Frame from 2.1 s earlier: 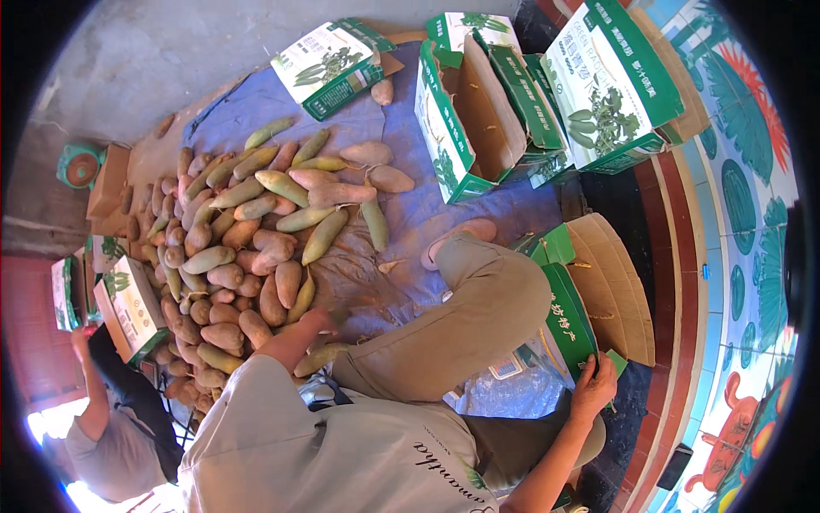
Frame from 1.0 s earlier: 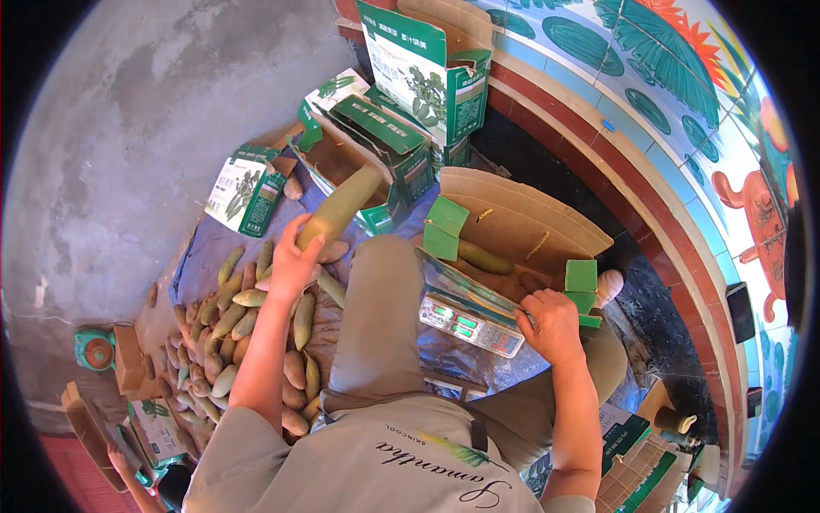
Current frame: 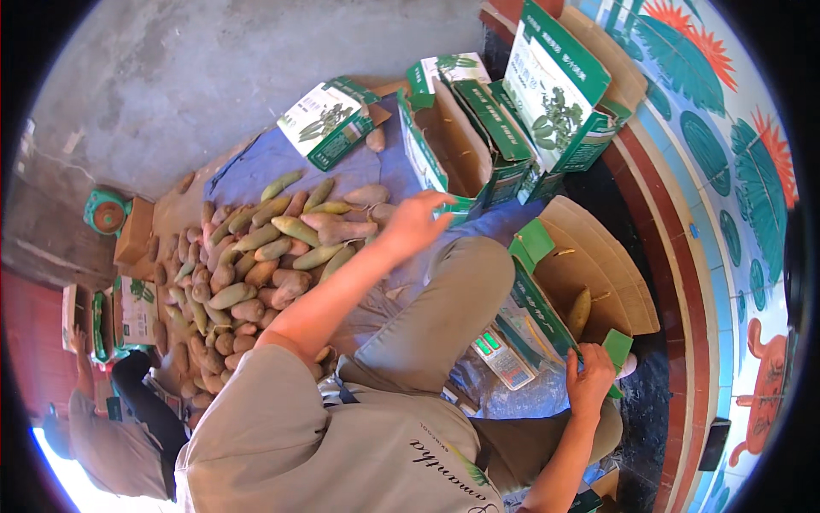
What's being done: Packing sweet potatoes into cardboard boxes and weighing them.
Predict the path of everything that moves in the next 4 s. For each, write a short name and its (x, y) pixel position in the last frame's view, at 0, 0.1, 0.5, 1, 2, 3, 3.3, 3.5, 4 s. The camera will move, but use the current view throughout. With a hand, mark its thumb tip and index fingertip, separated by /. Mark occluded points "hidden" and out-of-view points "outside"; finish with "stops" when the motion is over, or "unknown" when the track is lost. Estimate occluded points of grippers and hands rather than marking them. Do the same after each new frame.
long green radish: (332, 380) (332, 380) (332, 380) (332, 380) hidden (353, 345) (374, 255) (394, 179) (576, 286)
left hand: (451, 221)/(454, 205) (401, 230)/(401, 219) (322, 325)/(319, 322) (326, 372)/(328, 359) (361, 384)/(371, 377) (362, 342)/(362, 328) (363, 254)/(357, 236) (367, 182)/(359, 164) (561, 241)/(565, 231)
right hand: (577, 353)/(584, 353) (577, 352)/(584, 352) (582, 352)/(589, 351) (585, 349)/(593, 349) (584, 349)/(595, 349) (570, 355)/(582, 352) (550, 372)/(562, 373) stops

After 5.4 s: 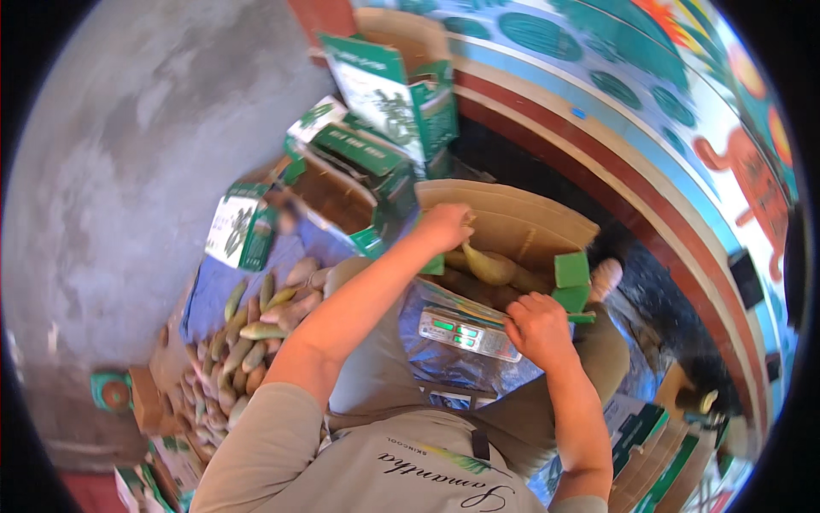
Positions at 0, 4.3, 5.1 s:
brown sweet potato: hidden (292, 264) (496, 254)
left hand: (472, 228)/(468, 219) (298, 280)/(268, 258) (476, 247)/(466, 217)

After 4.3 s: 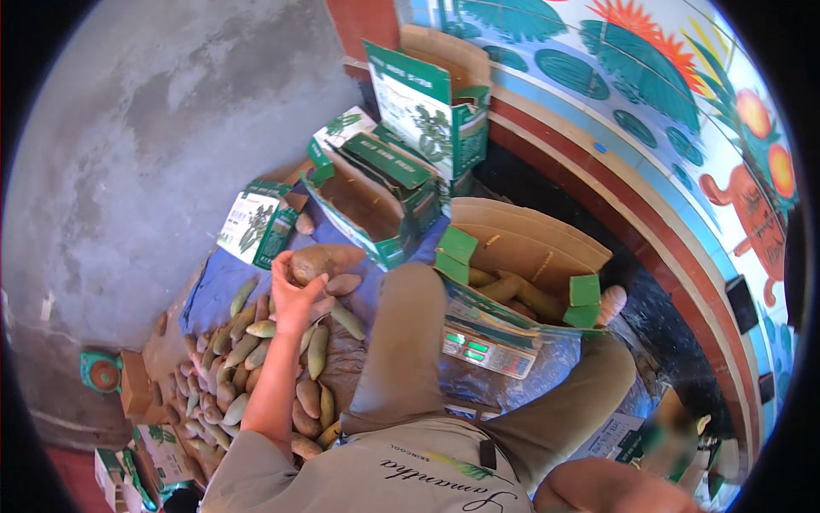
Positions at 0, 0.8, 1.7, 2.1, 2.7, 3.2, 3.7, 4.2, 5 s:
brown sweet potato: (324, 262) (515, 271) (524, 315) stops
long green radish: hidden hidden hidden hidden (359, 441) (360, 441) (360, 442) (356, 442) (338, 377)
left hand: (329, 278)/(300, 254) (503, 263)/(494, 234) (331, 333)/(330, 330) (342, 415)/(337, 414) (354, 448)/(348, 427) (359, 436)/(353, 420) (356, 432)/(352, 423) (342, 431)/(341, 429) (331, 386)/(319, 380)

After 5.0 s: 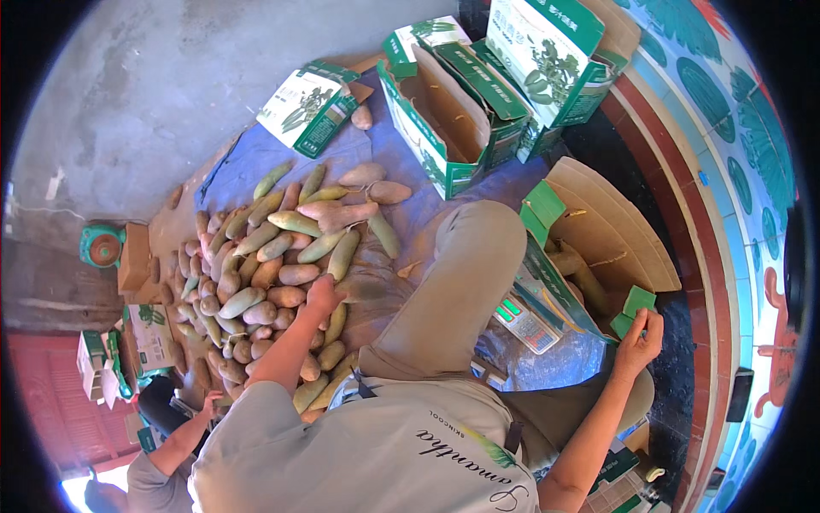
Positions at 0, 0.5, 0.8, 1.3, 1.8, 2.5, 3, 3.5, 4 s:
green and white cardboard box: (609, 486) (609, 486) (609, 486) (609, 486) (609, 486) (609, 486) (609, 486) (609, 486) (573, 482)
long green radish: (356, 291) (363, 277) (346, 269) (429, 144) (584, 242) (567, 246) stops
left hand: (346, 300)/(335, 289) (357, 293)/(347, 274) (355, 275)/(341, 272) (394, 180)/(390, 150) (574, 241)/(582, 218) (520, 177)/(529, 151) (513, 178)/(522, 149) (518, 177)/(530, 149) (519, 179)/(529, 156)
right hand: (648, 311)/(645, 316) (634, 312)/(635, 318) (622, 319)/(625, 326) (619, 315)/(624, 323) (618, 315)/(622, 322) (618, 311)/(623, 319) (643, 320)/(646, 328) (672, 403)/(670, 405) (585, 438)/(586, 440)

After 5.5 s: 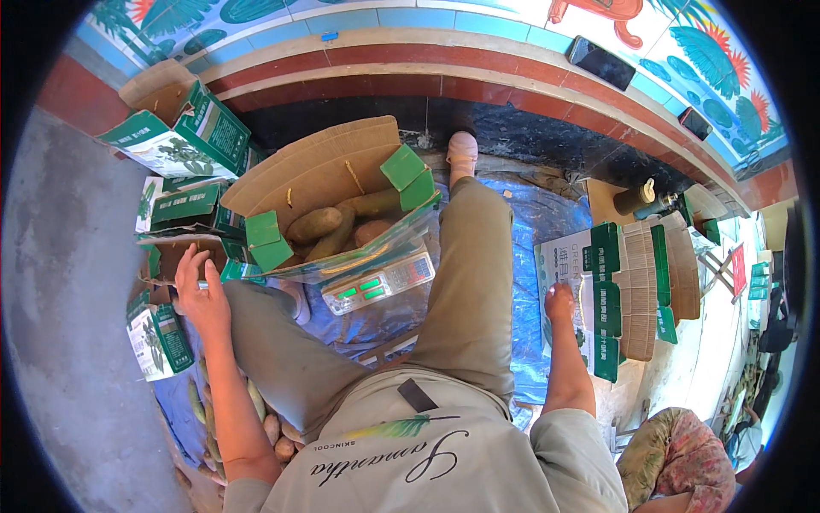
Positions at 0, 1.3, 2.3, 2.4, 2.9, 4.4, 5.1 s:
green and white cardboard box: (336, 209) (336, 209) (336, 209) (336, 209) (336, 209) (496, 174) (553, 203)
green and white cardboard box: (596, 298) (601, 326) (609, 333) stops
right hand: (552, 293)/(554, 291) (561, 283)/(562, 280) (520, 253)/(518, 247) (512, 249)/(510, 244) (478, 191)/(476, 185) (560, 163)/(569, 166) (590, 238)/(605, 225)

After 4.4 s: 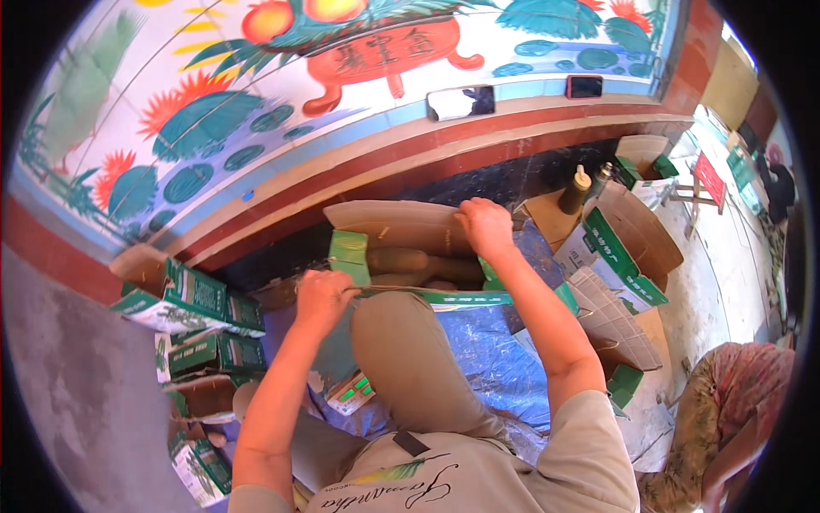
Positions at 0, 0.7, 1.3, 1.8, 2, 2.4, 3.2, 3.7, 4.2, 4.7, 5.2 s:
green and white cardboard box: (413, 256) (485, 250) stops
green and white cardboard box: (600, 336) (600, 336) (585, 343) (587, 340) (604, 346) (601, 352) (562, 170) (277, 251) (293, 295) (285, 325) (290, 319)
left hand: (358, 295)/(352, 290) (270, 317)/(273, 317) (260, 325)/(270, 323) (262, 339)/(265, 335) (264, 339)/(266, 334) (266, 336)/(268, 333) (257, 341)/(257, 337) (232, 356)/(223, 347) (228, 363)/(220, 354) (244, 360)/(246, 358) (247, 359)/(248, 358)
right hand: (460, 219)/(469, 217) (530, 263)/(537, 245) (557, 337)/(571, 326) (597, 331)/(604, 331) (616, 326)/(623, 329) (625, 318)/(632, 319) (654, 195)/(660, 179) (318, 180)/(328, 169) (293, 323)/(288, 322) (308, 327)/(299, 314) (513, 257)/(522, 251)

